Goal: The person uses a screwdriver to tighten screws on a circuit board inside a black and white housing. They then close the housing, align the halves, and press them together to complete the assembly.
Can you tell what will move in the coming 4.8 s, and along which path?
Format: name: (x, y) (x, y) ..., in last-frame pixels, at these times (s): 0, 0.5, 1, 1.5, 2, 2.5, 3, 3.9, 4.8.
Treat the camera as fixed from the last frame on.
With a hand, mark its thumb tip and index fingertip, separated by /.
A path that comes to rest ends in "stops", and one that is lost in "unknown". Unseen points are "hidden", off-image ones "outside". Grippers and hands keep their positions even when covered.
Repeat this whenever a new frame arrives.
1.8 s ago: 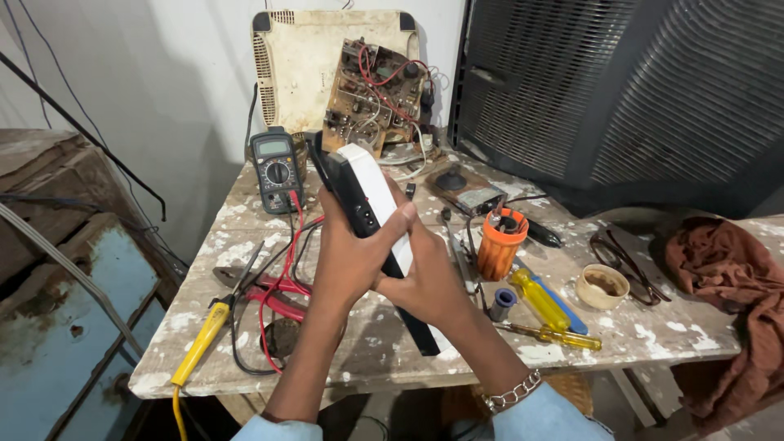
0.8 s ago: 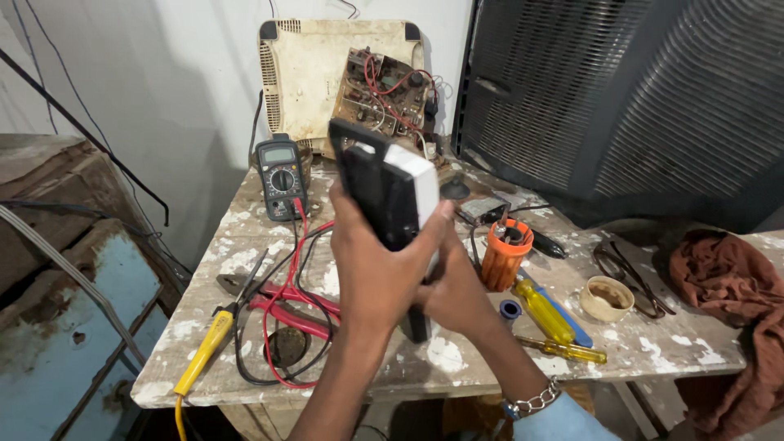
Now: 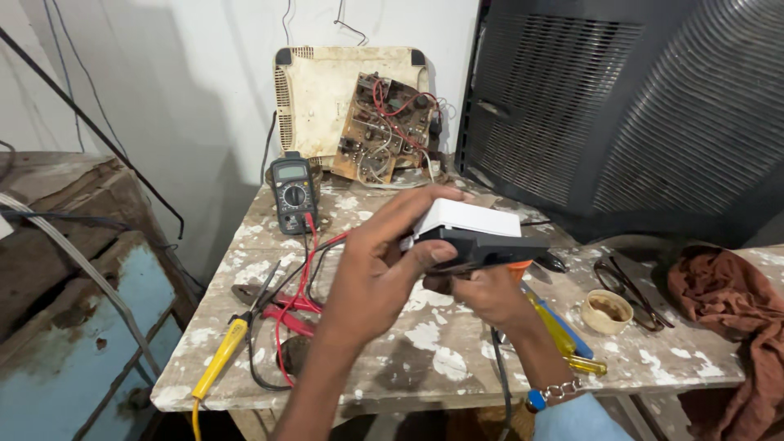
black and white LED lamp housing: (466, 239) (454, 225) (425, 244) (433, 238) (440, 249) (435, 249) (436, 250) (429, 249) (426, 248)
left hand: (456, 251)/(456, 194) (458, 235)/(443, 163) (447, 238)/(409, 165) (461, 227)/(409, 161) (453, 230)/(428, 175) (442, 224)/(418, 173) (438, 235)/(420, 179) (438, 250)/(408, 182) (429, 250)/(398, 181)
right hand: (435, 277)/(429, 247) (450, 269)/(448, 237) (435, 261)/(435, 220) (439, 213)/(472, 137) (463, 194)/(485, 135) (452, 208)/(471, 152) (451, 212)/(472, 152) (428, 237)/(441, 190) (432, 223)/(460, 167)

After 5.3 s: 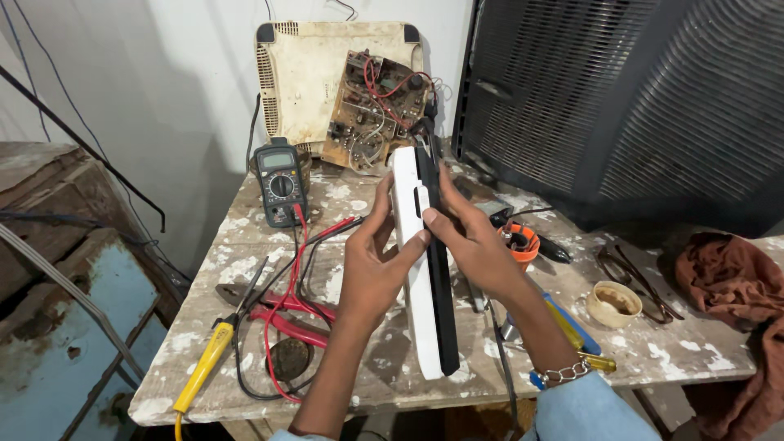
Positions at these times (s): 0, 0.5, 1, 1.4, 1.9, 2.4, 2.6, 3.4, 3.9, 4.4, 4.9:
left hand: (425, 237)/(388, 173) (424, 234)/(384, 167) (412, 220)/(391, 164) (415, 216)/(386, 147) (411, 219)/(382, 149) (402, 217)/(381, 154) (401, 208)/(387, 151) (463, 253)/(370, 185) (442, 252)/(358, 192) (456, 252)/(371, 190) (456, 254)/(368, 193)
right hand: (427, 213)/(438, 162) (423, 226)/(440, 159) (423, 232)/(439, 168) (427, 232)/(443, 168) (417, 227)/(434, 160) (417, 233)/(428, 167) (431, 222)/(431, 174) (457, 223)/(445, 175) (424, 234)/(430, 177) (424, 211)/(427, 154) (427, 217)/(429, 153)

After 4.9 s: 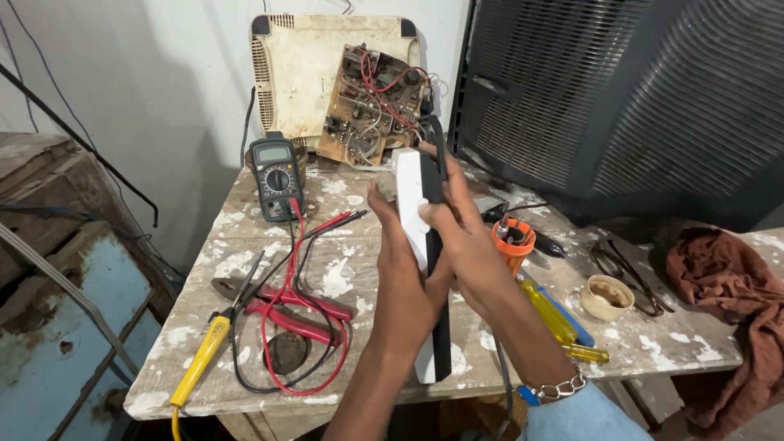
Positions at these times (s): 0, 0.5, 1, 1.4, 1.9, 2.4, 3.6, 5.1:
black and white LED lamp housing: (426, 261) (424, 260) (427, 260) (433, 261) (431, 261) (428, 258) (431, 270) (371, 254)
left hand: (452, 249)/(365, 187) (449, 247)/(370, 183) (453, 247)/(381, 180) (462, 250)/(382, 187) (460, 248)/(383, 191) (441, 255)/(381, 192) (408, 212)/(401, 179) (274, 225)/(313, 203)
right hand: (424, 211)/(426, 148) (415, 222)/(435, 161) (419, 218)/(438, 174) (435, 205)/(446, 168) (435, 205)/(440, 170) (406, 241)/(431, 183) (442, 249)/(419, 224) (396, 306)/(413, 252)

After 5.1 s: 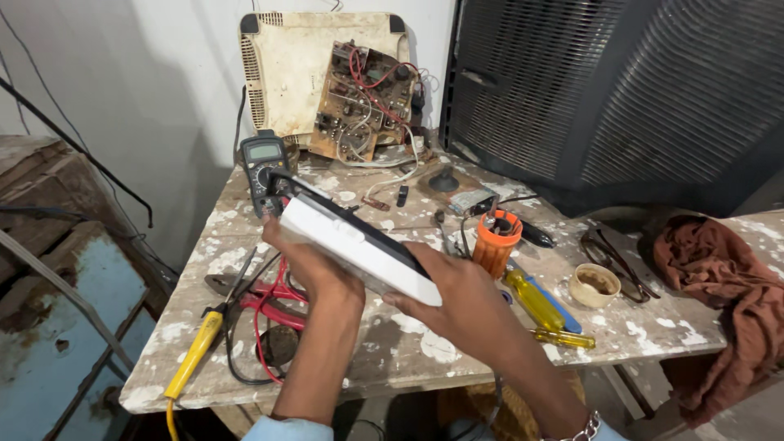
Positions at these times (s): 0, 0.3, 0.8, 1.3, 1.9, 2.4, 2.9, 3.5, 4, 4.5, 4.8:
black and white LED lamp housing: (364, 249) (357, 249) (362, 234) (371, 228) (371, 231) (375, 234) (358, 241) (361, 252) (378, 251) (380, 258) (376, 261)
left hand: (267, 222)/(306, 200) (259, 223)/(308, 205) (364, 230)/(343, 201) (376, 214)/(304, 195) (366, 208)/(313, 194) (381, 217)/(316, 198) (339, 223)/(318, 201) (352, 218)/(354, 209) (352, 198)/(350, 186) (297, 162)/(252, 141) (256, 176)/(283, 143)
right hand: (388, 298)/(405, 246) (389, 293)/(407, 244) (398, 279)/(414, 220) (401, 283)/(421, 225) (396, 296)/(421, 237) (399, 294)/(420, 239) (379, 300)/(396, 238) (379, 328)/(396, 222) (388, 294)/(401, 227) (391, 301)/(403, 236) (383, 312)/(399, 241)

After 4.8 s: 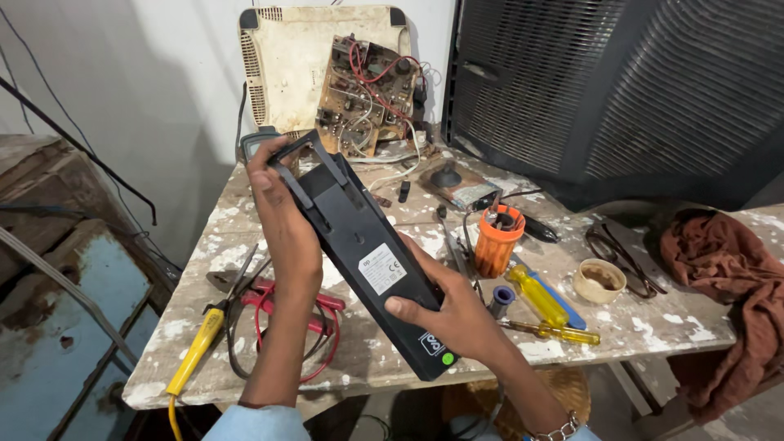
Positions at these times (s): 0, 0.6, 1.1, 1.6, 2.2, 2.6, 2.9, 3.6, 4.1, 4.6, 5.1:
black and white LED lamp housing: (377, 257) (386, 261) (389, 258) (390, 256) (384, 258) (393, 258) (403, 260) (410, 262) (397, 261) (396, 261) (390, 261)
left hand: (255, 173)/(283, 139) (386, 222)/(304, 145) (396, 221)/(308, 139) (396, 217)/(312, 142) (395, 207)/(353, 147) (366, 183)/(306, 136) (367, 195)/(339, 149) (384, 207)/(368, 157) (359, 176)/(357, 154) (353, 167)/(350, 138) (334, 178)/(342, 150)
right hand: (385, 309)/(401, 237) (393, 304)/(407, 238) (396, 298)/(418, 237) (395, 295)/(417, 235) (387, 296)/(408, 233) (401, 294)/(419, 235) (407, 305)/(427, 240) (413, 314)/(435, 241) (401, 312)/(427, 243) (398, 309)/(425, 240) (392, 310)/(419, 237)

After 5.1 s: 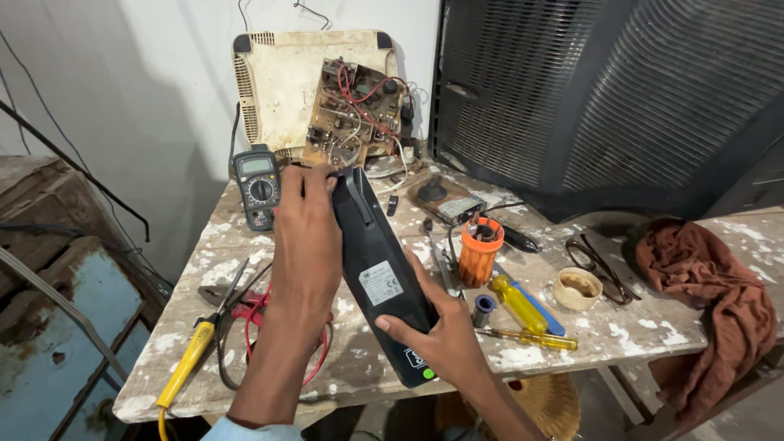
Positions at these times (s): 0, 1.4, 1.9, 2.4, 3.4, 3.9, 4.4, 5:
black and white LED lamp housing: (377, 273) (371, 275) (377, 275) (380, 277) (389, 268) (393, 258) (399, 260) (399, 251)
left hand: (323, 193)/(329, 167) (306, 218)/(326, 170) (309, 199)/(322, 165) (310, 190)/(321, 170) (314, 195)/(319, 173) (311, 215)/(332, 176) (348, 276)/(374, 212) (373, 262)/(366, 200)
right hand: (380, 321)/(406, 249) (379, 326)/(407, 254) (376, 321)/(412, 251) (373, 322)/(413, 250) (398, 321)/(422, 259) (421, 311)/(449, 258) (441, 306)/(453, 253) (427, 299)/(457, 248)

